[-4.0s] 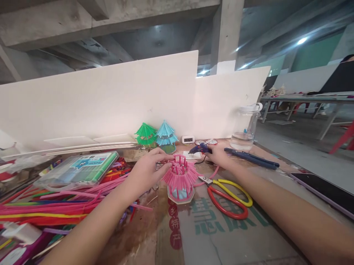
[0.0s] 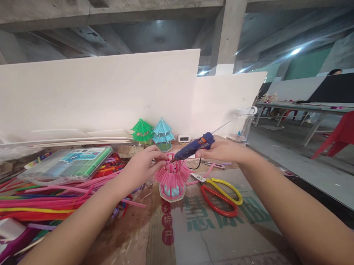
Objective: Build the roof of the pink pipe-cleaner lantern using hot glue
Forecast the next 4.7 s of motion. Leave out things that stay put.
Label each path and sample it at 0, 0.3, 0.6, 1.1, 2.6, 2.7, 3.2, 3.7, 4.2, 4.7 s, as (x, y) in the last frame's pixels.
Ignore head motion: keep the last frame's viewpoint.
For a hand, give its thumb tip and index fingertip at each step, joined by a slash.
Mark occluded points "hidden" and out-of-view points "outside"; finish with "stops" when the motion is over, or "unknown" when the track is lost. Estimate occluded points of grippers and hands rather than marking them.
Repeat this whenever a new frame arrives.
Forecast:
blue hot glue gun: (195, 146) (195, 146) (196, 146) (201, 142) (199, 144) (200, 144) (199, 144) (200, 144) (201, 144) (195, 137)
left hand: (165, 160)/(168, 162) (165, 161)/(168, 161) (164, 160)/(168, 162) (164, 161)/(167, 163) (163, 160)/(167, 162) (163, 160)/(166, 162) (162, 160)/(166, 162) (162, 160)/(166, 162) (162, 160)/(167, 162) (154, 147)/(158, 148)
right hand: (191, 155)/(190, 155) (191, 154)/(188, 154) (192, 156)/(191, 156) (200, 151)/(198, 159) (195, 152)/(206, 157) (196, 152)/(208, 157) (196, 152)/(201, 155) unknown

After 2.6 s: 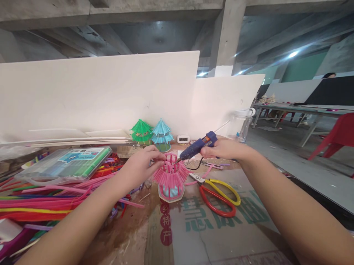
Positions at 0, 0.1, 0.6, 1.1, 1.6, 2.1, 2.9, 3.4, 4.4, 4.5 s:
blue hot glue gun: (199, 145) (199, 145) (198, 145) (199, 145) (200, 145) (194, 138) (192, 149) stops
left hand: (162, 161)/(166, 162) (162, 161)/(166, 162) (161, 161)/(166, 163) (161, 160)/(165, 163) (161, 161)/(166, 162) (153, 148)/(158, 149) (161, 152)/(163, 153) (169, 148)/(166, 151) (167, 157)/(169, 160) (167, 158)/(169, 161)

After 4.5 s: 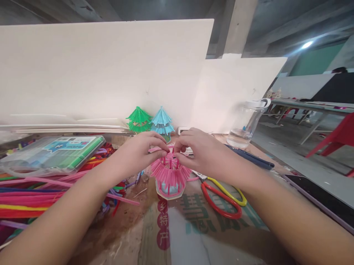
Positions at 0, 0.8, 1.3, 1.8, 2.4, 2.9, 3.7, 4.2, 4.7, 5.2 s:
left hand: (167, 151)/(169, 154) (166, 153)/(168, 156) (165, 148)/(168, 152) (170, 153)/(174, 154) (174, 158)/(175, 158) (171, 156)/(174, 157) (171, 156)/(173, 159) (172, 157)/(173, 159) (172, 158)/(172, 162) (154, 128)/(153, 140)
right hand: (175, 155)/(175, 158) (173, 149)/(173, 152) (183, 158)/(181, 166) (177, 163)/(173, 170) (176, 164)/(173, 172) (176, 165)/(172, 172) (176, 165)/(172, 172) (175, 165)/(172, 173) (175, 166)/(171, 172) (193, 145)/(192, 153)

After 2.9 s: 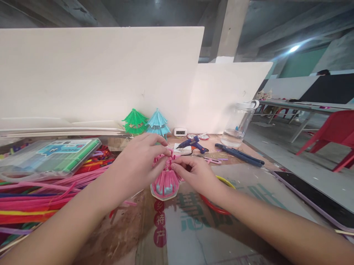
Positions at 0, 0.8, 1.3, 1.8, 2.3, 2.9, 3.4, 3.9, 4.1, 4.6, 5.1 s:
pink lantern: (165, 176) (165, 176) (165, 176) (165, 176) (162, 174) (161, 174) (165, 174) (165, 175) (166, 174) (161, 174) (158, 173)
left hand: (166, 157)/(170, 158) (166, 157)/(168, 160) (167, 158)/(169, 159) (168, 159)/(168, 163) (149, 131)/(149, 142) (155, 192)/(145, 159) (162, 187)/(165, 177) (161, 187)/(164, 181) (161, 186)/(164, 181) (161, 184)/(165, 170) unknown
right hand: (172, 165)/(168, 172) (171, 166)/(168, 172) (171, 166)/(168, 173) (171, 166)/(167, 172) (188, 146)/(187, 154) (179, 173)/(169, 162) (179, 174)/(169, 164) (176, 164)/(176, 163) (182, 148)/(182, 149) (169, 152)/(161, 155) (169, 160)/(163, 155)

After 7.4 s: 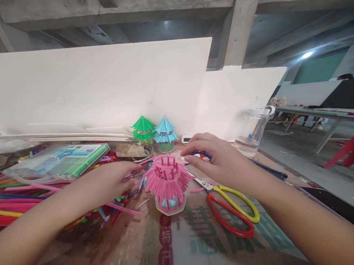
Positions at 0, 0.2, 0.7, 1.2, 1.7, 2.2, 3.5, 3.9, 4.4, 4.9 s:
right hand: (187, 156)/(182, 159) (185, 157)/(179, 160) (172, 167)/(164, 162) (172, 168)/(167, 169) (172, 170)/(168, 172) (178, 158)/(173, 161) (180, 173)/(186, 186) (178, 174)/(184, 187) (177, 173)/(178, 184) (176, 172)/(177, 184)

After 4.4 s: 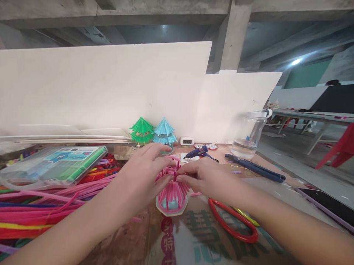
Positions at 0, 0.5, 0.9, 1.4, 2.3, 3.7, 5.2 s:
left hand: (171, 169)/(176, 165) (174, 168)/(174, 166) (173, 169)/(175, 168) (170, 167)/(175, 164) (168, 163)/(170, 166) (169, 166)/(167, 169) (165, 164)/(176, 165)
right hand: (179, 177)/(180, 188) (178, 175)/(180, 188) (177, 176)/(179, 188) (177, 176)/(182, 188) (186, 163)/(179, 165) (175, 172)/(176, 183) (176, 173)/(175, 182)

